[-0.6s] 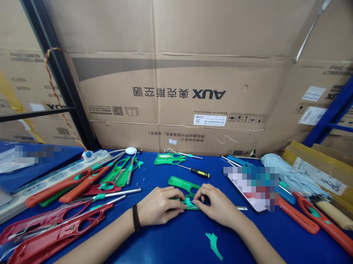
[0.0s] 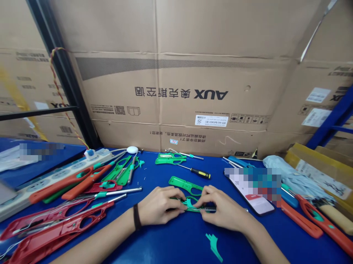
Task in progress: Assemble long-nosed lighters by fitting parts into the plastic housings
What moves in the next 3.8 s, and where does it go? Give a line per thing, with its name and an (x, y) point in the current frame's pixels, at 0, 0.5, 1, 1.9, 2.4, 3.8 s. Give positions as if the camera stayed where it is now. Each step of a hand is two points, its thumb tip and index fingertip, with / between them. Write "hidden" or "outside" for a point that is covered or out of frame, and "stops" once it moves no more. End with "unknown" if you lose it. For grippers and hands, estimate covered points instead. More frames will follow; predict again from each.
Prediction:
left hand: (183, 211)/(187, 211) (184, 211)/(183, 207) (184, 211)/(182, 207) (183, 211)/(182, 207) (180, 213)/(185, 208) (171, 208)/(171, 213)
right hand: (204, 213)/(195, 210) (197, 210)/(195, 207) (200, 208)/(199, 207) (197, 211)/(197, 207) (193, 210)/(195, 207) (193, 211)/(195, 208)

